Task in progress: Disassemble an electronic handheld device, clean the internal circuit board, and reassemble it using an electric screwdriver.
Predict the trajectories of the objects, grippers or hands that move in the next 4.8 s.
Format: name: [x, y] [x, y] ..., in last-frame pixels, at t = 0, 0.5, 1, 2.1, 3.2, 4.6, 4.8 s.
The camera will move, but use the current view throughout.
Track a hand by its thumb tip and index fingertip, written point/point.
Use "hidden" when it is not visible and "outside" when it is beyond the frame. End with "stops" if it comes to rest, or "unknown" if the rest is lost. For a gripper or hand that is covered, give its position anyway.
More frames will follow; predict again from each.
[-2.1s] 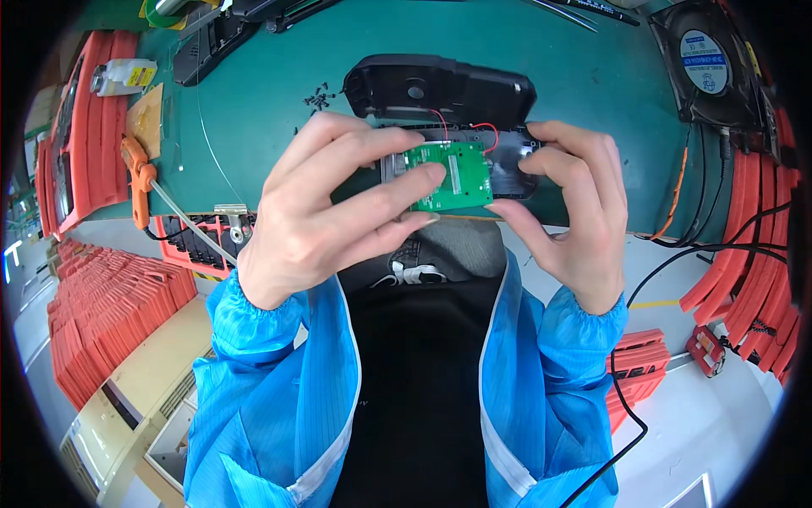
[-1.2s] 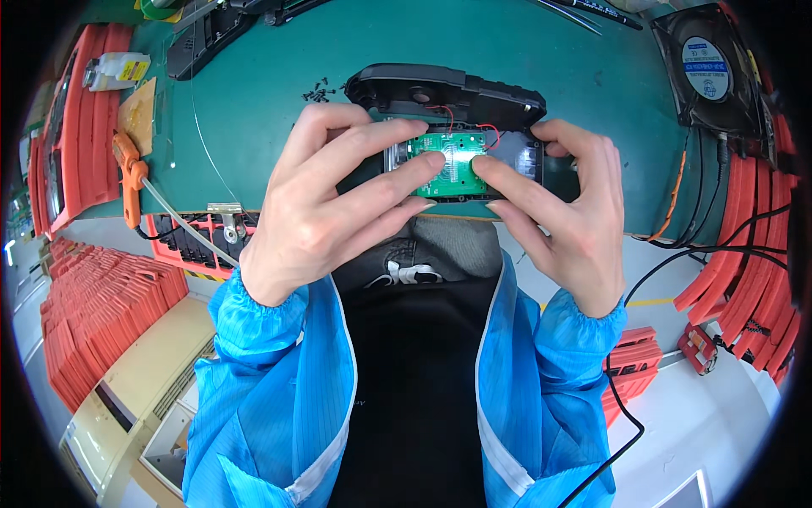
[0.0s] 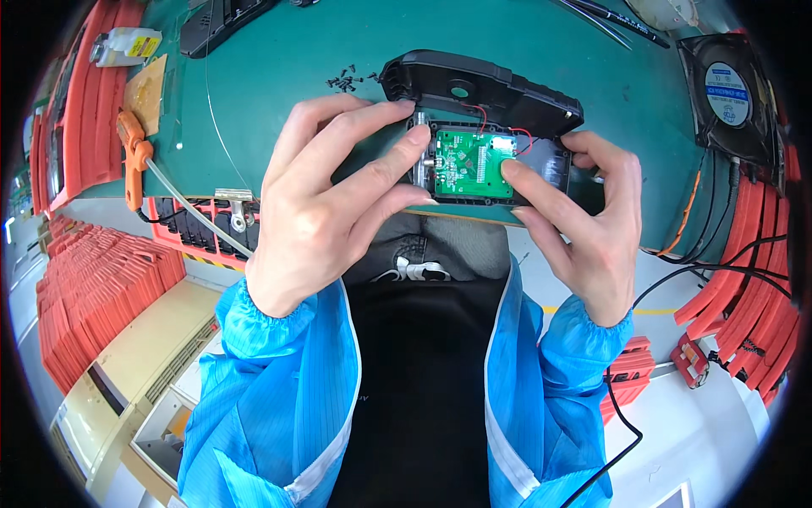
green circuit board: [473, 164] [474, 164] [479, 157] [478, 154] [495, 153] [480, 137] [486, 148]
black device housing: [485, 164] [484, 165] [491, 158] [488, 156] [509, 157] [473, 143] [495, 152]
black electric screwdriver: hidden hidden hidden hidden hidden outside [495, 3]
left hand: [408, 206]/[423, 130] [432, 216]/[470, 158] [433, 202]/[481, 149] [444, 218]/[478, 156] [472, 203]/[494, 160] [454, 208]/[476, 165] [456, 203]/[483, 157]
right hand: [528, 213]/[517, 168] [532, 214]/[515, 164] [545, 205]/[511, 149] [544, 208]/[509, 146] unknown

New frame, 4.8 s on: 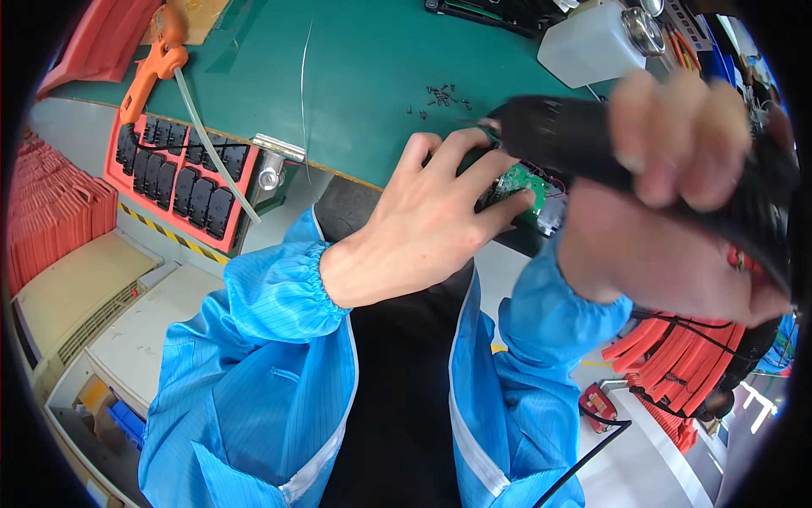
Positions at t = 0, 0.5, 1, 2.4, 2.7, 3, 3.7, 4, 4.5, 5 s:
black device housing: [524, 194] [524, 196] [527, 193] [523, 196] [523, 196] [523, 198] [524, 196] [528, 198] [516, 190] [504, 189]
black electric screwdriver: [647, 159] [642, 148] [648, 283] [660, 233] [653, 222] [647, 220] [645, 214] [674, 232] [594, 75] [596, 69]

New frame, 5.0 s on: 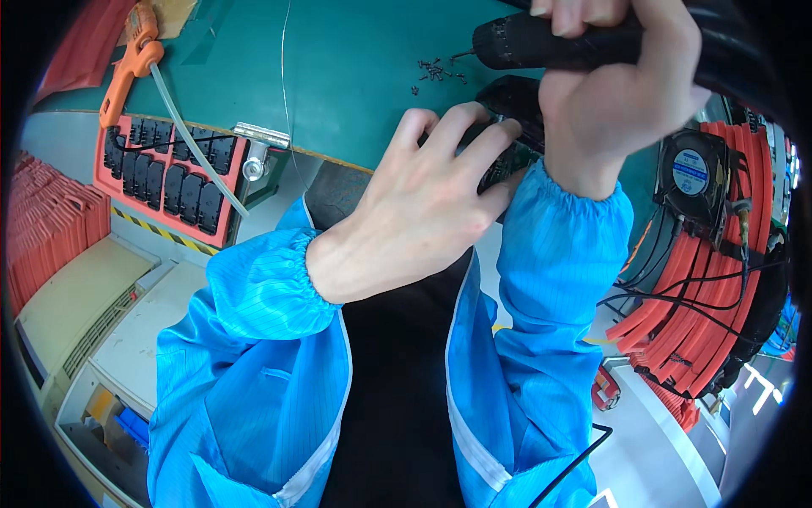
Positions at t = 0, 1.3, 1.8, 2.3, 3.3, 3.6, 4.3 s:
green circuit board: [507, 165] [521, 167] [519, 167] [522, 163] [524, 164] [522, 154] [521, 165]
black device housing: [505, 168] [527, 173] [526, 174] [527, 170] [522, 169] [516, 161] [529, 171]
black electric screwdriver: [609, 38] [656, 284] [659, 259] [652, 248] [620, 91] [595, 60] [677, 285]
left hand: [478, 200]/[507, 174] [485, 208]/[524, 174] [480, 212]/[523, 174] [482, 202]/[523, 173] [484, 200]/[516, 171] [484, 204]/[504, 174] [494, 215]/[526, 181]

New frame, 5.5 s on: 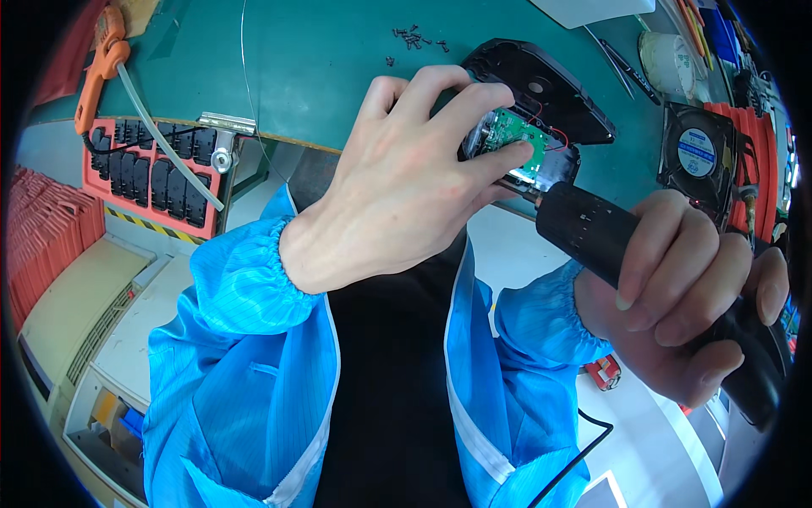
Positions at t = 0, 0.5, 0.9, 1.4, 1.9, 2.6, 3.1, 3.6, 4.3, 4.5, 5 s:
black device housing: [524, 149] [525, 150] [523, 149] [524, 150] [524, 150] [506, 136] [527, 149] stops
black electric screwdriver: [666, 273] [682, 175] [675, 149] [667, 140] [722, 152] outside [698, 277] [679, 274] [677, 278] [710, 246] [701, 202]
left hand: [475, 193]/[520, 157] [485, 187]/[514, 154] [486, 185]/[515, 154] [483, 177]/[515, 150] [476, 180]/[512, 151] [469, 184]/[500, 153] [492, 199]/[521, 160] [477, 184]/[516, 154] [473, 186]/[517, 154] [475, 183]/[515, 152] [478, 182]/[515, 152]
right hand: [712, 398]/[759, 313] [755, 243]/[782, 178] [751, 188]/[765, 104] [738, 138]/[729, 62] unknown

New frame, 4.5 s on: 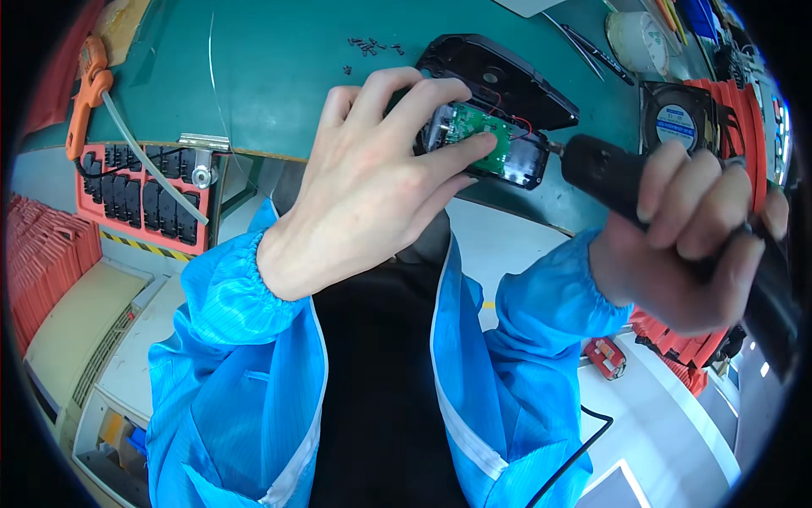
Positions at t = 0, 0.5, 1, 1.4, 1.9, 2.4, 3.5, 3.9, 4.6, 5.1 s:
black electric screwdriver: [685, 216] [671, 172] [662, 158] [672, 170] [684, 135] [564, 12] [597, 24] [674, 233] [652, 241] [652, 252]
left hand: [444, 181]/[480, 145] [446, 179]/[479, 145] [446, 175]/[480, 144] [442, 177]/[480, 144] [439, 177]/[480, 144] [449, 180]/[477, 148] [451, 178]/[477, 145] [465, 196]/[484, 155] [451, 182]/[485, 146] [446, 188]/[481, 146]
right hand: [744, 286]/[772, 219] [732, 200]/[747, 134] [706, 185]/[725, 120] [735, 193]/[730, 86] unknown

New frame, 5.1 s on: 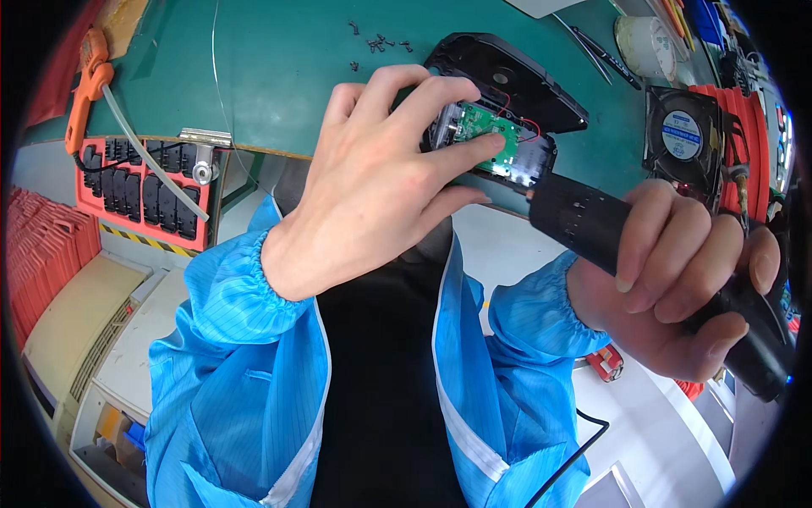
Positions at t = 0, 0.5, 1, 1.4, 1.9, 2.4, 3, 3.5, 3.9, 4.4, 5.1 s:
green circuit board: [488, 137] [488, 136] [489, 134] [489, 139] [481, 133] [489, 141] [468, 139] [473, 145] [473, 141] [472, 139] [481, 146]
black device housing: [496, 142] [495, 142] [496, 140] [496, 145] [491, 139] [499, 147] [477, 145] [483, 151] [487, 147] [489, 147] [496, 154]
black device cover: [509, 80] [509, 80] [509, 80] [509, 80] [509, 80] [509, 80] [509, 80] [509, 80] [505, 83] [519, 100] [505, 116]
black electric screwdriver: [660, 260] [667, 239] [657, 234] [670, 245] [714, 54] [641, 39] [641, 39] [641, 39] [641, 39] hidden hidden
left hand: [453, 188]/[490, 147] [450, 177]/[486, 143] [453, 174]/[487, 142] [453, 178]/[490, 144] [451, 173]/[486, 139] [458, 178]/[490, 146] [433, 181]/[472, 142] [437, 184]/[473, 146] [440, 183]/[479, 144] [447, 183]/[480, 141] [433, 179]/[474, 144]
right hand: [723, 364]/[756, 282] [715, 300]/[741, 225] [683, 261]/[723, 184] [728, 318]/[772, 222] unknown

